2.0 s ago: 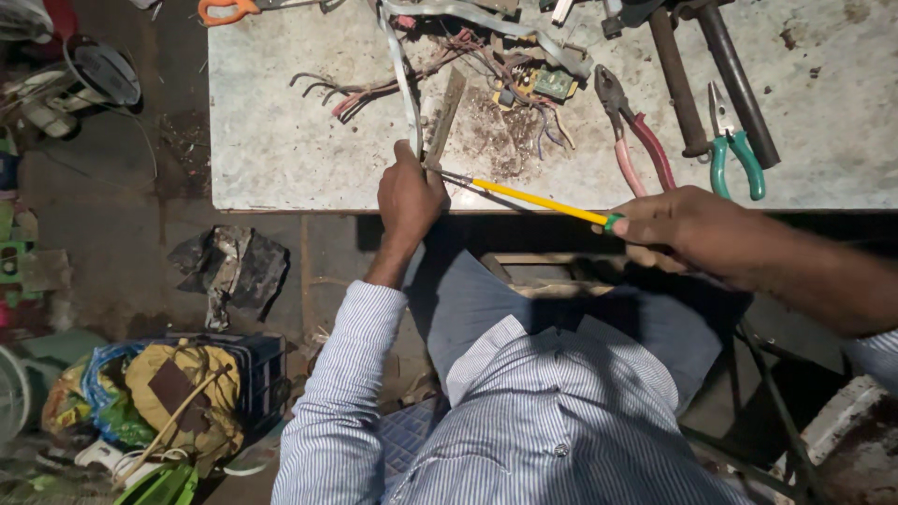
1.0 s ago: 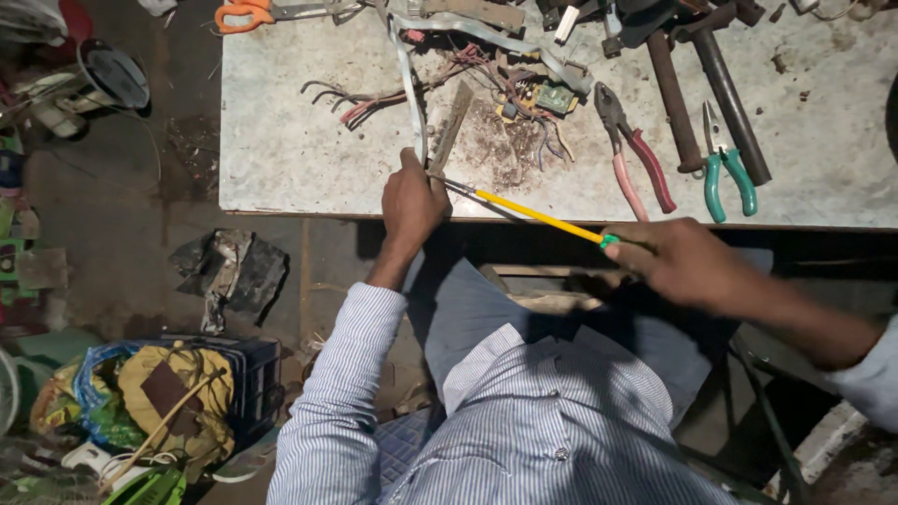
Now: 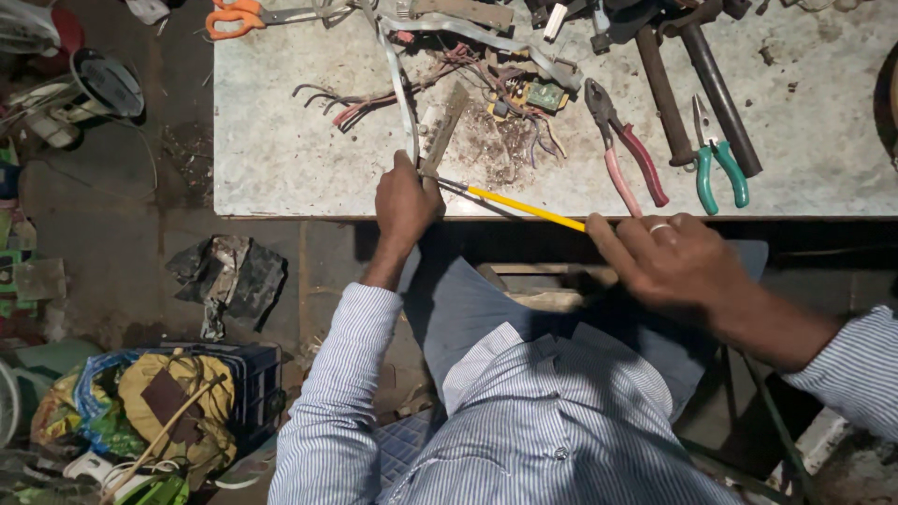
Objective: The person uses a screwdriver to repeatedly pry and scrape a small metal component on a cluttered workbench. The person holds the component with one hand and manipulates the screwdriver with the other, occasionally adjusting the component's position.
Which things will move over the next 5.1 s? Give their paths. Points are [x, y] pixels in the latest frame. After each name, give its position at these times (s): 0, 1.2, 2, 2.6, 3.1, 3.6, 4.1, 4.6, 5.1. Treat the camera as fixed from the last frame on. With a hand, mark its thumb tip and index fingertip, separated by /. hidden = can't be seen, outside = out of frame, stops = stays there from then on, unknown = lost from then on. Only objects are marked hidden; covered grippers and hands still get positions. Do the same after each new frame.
yellow screwdriver with green handle: [561, 220] [556, 215] [562, 205] [555, 207] [554, 198] [550, 195] [557, 197] [557, 194] [553, 190]
bent silver metal strip: [401, 95] [406, 86] [384, 79] [401, 96] stops
right hand: [624, 258]/[602, 220] [597, 240]/[591, 241] [628, 234]/[601, 197] [603, 220]/[599, 238] [597, 223]/[602, 212] [602, 210]/[599, 190] [599, 223]/[601, 197] [607, 197]/[599, 200] [618, 205]/[594, 179]

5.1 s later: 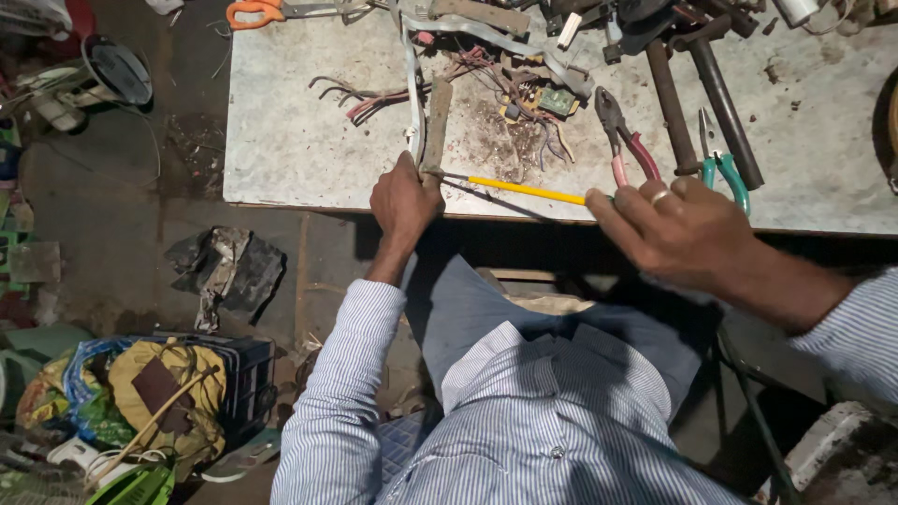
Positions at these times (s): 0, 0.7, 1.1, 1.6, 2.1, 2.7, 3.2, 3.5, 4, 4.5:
yellow screwdriver with green handle: [561, 196] [567, 187] [570, 184] [570, 176] [575, 169] [602, 153] [609, 159] [609, 161] [604, 161] [602, 154]
narrow circuit board with metal block: [436, 129] [435, 128] [435, 131] [436, 124] [437, 125] [434, 129] [430, 126] [438, 116] [434, 131] [471, 131]
bent silver metal strip: [414, 93] [412, 92] [413, 95] [413, 94] [414, 97] [390, 110] stops
left hand: [432, 172]/[413, 173] [436, 172]/[414, 171] [437, 173]/[415, 171] [440, 173]/[414, 169] [432, 175]/[408, 168] [426, 178]/[422, 166] [428, 159]/[417, 157] [456, 136]/[450, 112] [433, 171]/[412, 158] [466, 192]/[464, 177]
right hand: [624, 215]/[602, 188] [611, 204]/[616, 183] [612, 205]/[620, 177] [605, 188]/[597, 172] [579, 183]/[595, 173] [617, 168]/[633, 150] [624, 170]/[639, 157] [626, 170]/[639, 158] [620, 175]/[642, 160] [617, 178]/[639, 162]

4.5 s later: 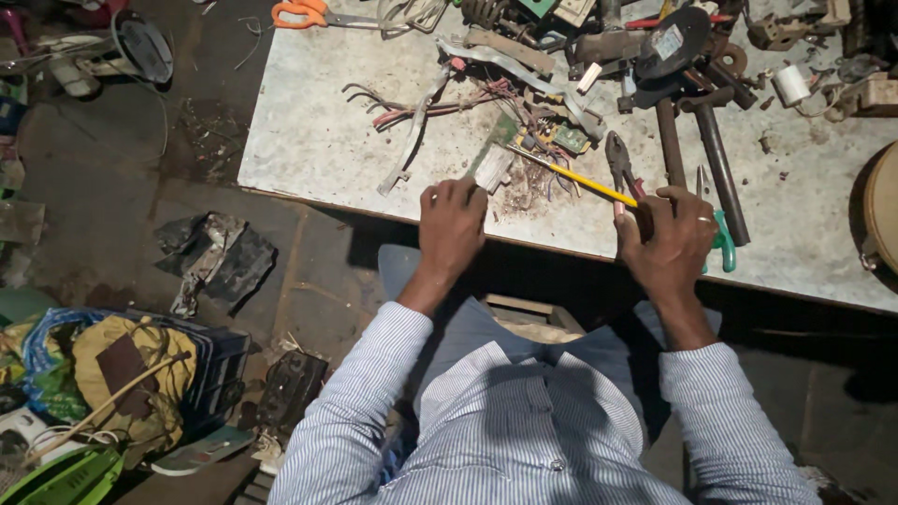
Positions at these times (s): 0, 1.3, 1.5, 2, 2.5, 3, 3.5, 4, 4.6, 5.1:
yellow screwdriver with green handle: [610, 192] [620, 191] [623, 187] [603, 198] [625, 199] [614, 202] [621, 209] [640, 207] [606, 223] [611, 222]
bent silver metal strip: [417, 129] [302, 198] [333, 304] [207, 289] [226, 253] stops
left hand: [479, 210]/[480, 196] [294, 259]/[306, 232] [316, 330]/[321, 310] [187, 329]/[215, 325] [341, 327]/[354, 330] [405, 280]/[390, 263] [510, 195]/[476, 161] [488, 170]/[472, 153] [452, 137]/[487, 144] [473, 138]/[493, 139]
right hand: [622, 216]/[644, 203] [640, 221]/[661, 213] [642, 223]/[663, 218] [613, 229]/[636, 232] [653, 229]/[669, 214] [667, 237]/[678, 213] [669, 241]/[676, 225] [685, 248]/[688, 237] [638, 263]/[645, 259] [638, 264]/[649, 259]

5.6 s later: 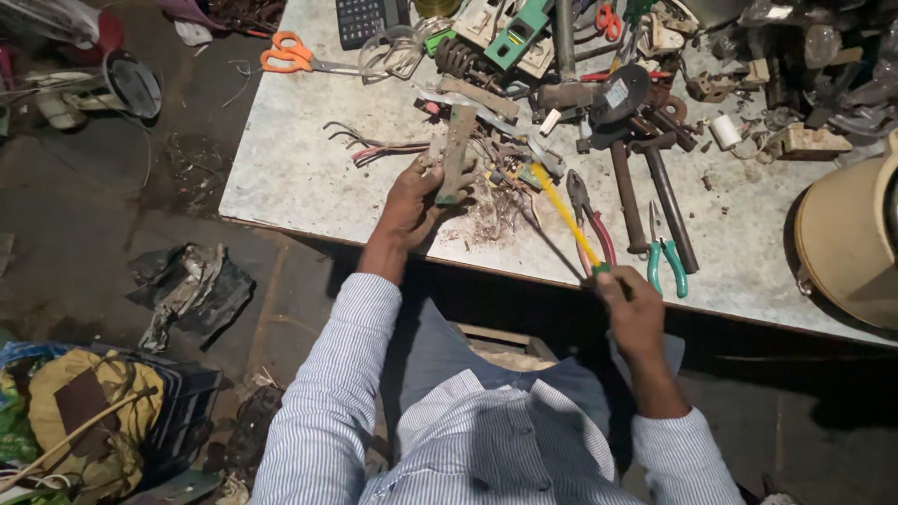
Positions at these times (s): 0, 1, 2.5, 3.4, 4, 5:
yellow screwdriver with green handle: [578, 236] [567, 268] [539, 278] [541, 281] [546, 277] [549, 268]
narrow circuit board with metal block: [455, 154] [459, 156] [438, 176] [439, 180] [438, 179] [437, 189]
left hand: [440, 167]/[451, 147] [451, 187]/[442, 135] [457, 190]/[450, 162] [450, 201]/[444, 159] [452, 195]/[442, 155] [446, 210]/[443, 175]
right hand: [604, 275]/[600, 277] [597, 310]/[586, 295] [572, 319]/[569, 293] [575, 324]/[573, 300] [595, 304]/[571, 311] [601, 284]/[584, 296]

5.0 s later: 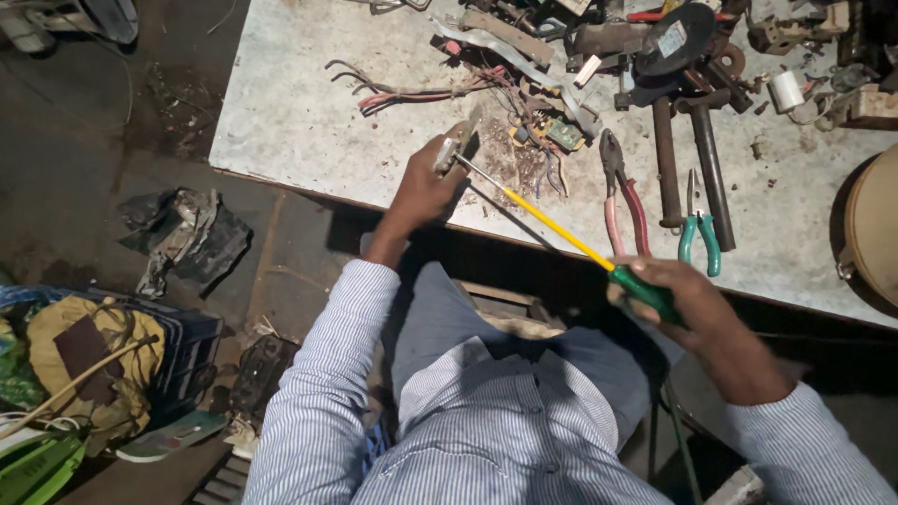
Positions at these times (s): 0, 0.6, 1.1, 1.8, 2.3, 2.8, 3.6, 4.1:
yellow screwdriver with green handle: [575, 243] [580, 250] [583, 245] [569, 242] [568, 255] [563, 241] [567, 238] [565, 227]
narrow circuit board with metal block: [455, 146] [458, 155] [456, 151] [432, 150] [451, 163] [451, 153] stops
left hand: [463, 171]/[461, 129] [466, 174]/[464, 136] [466, 170]/[465, 128] [449, 172]/[445, 159] [457, 178]/[449, 167] [458, 166]/[449, 148] [454, 163]/[445, 150] [448, 167]/[432, 150]
right hand: [633, 266]/[610, 275] [625, 284]/[618, 263] [618, 282]/[626, 258] [608, 289]/[614, 271] [614, 286]/[591, 300] [592, 287]/[604, 265] [596, 273]/[604, 266] [606, 267]/[614, 257]

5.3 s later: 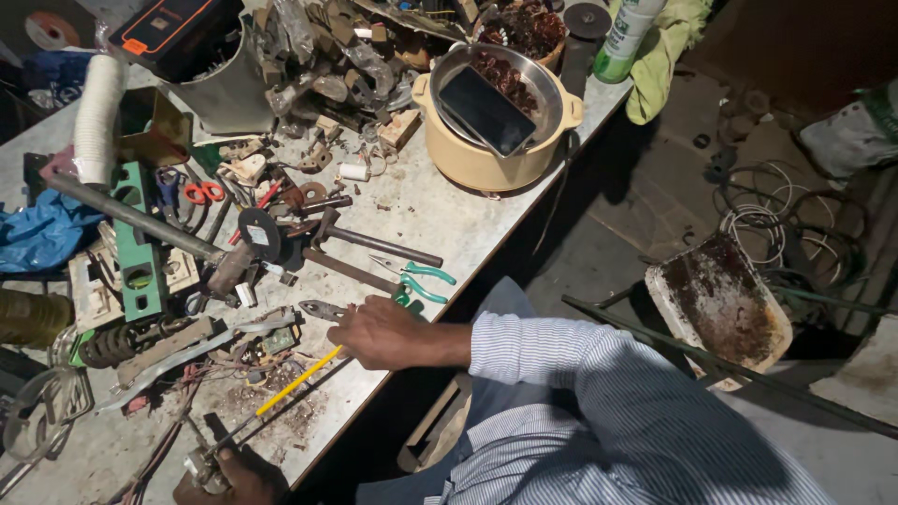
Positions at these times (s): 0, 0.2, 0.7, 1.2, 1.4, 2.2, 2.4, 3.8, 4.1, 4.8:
yellow screwdriver with green handle: [317, 368] [315, 369] [312, 365] [306, 364] [306, 363] [319, 345] [311, 345] [318, 347] [303, 369] [340, 386]
narrow circuit board with metal block: [205, 459] [208, 452] [204, 447] [206, 452] [202, 455] [220, 432] [217, 441] [213, 447] [214, 448] [220, 452]
left hand: [228, 447]/[227, 466] [230, 445]/[220, 456] [226, 443]/[208, 455] [221, 452]/[209, 461] [219, 452]/[207, 462] [229, 435]/[212, 440] [229, 438]/[215, 442] [221, 442]/[204, 446] stops
right hand: [346, 358]/[355, 345] [345, 356]/[358, 351] [331, 362]/[323, 350] [323, 361]/[315, 353] [325, 358]/[315, 353] [326, 353]/[319, 346] [317, 352]/[307, 348] [329, 361]/[315, 350] [355, 364]/[336, 353] [390, 369]/[361, 370]

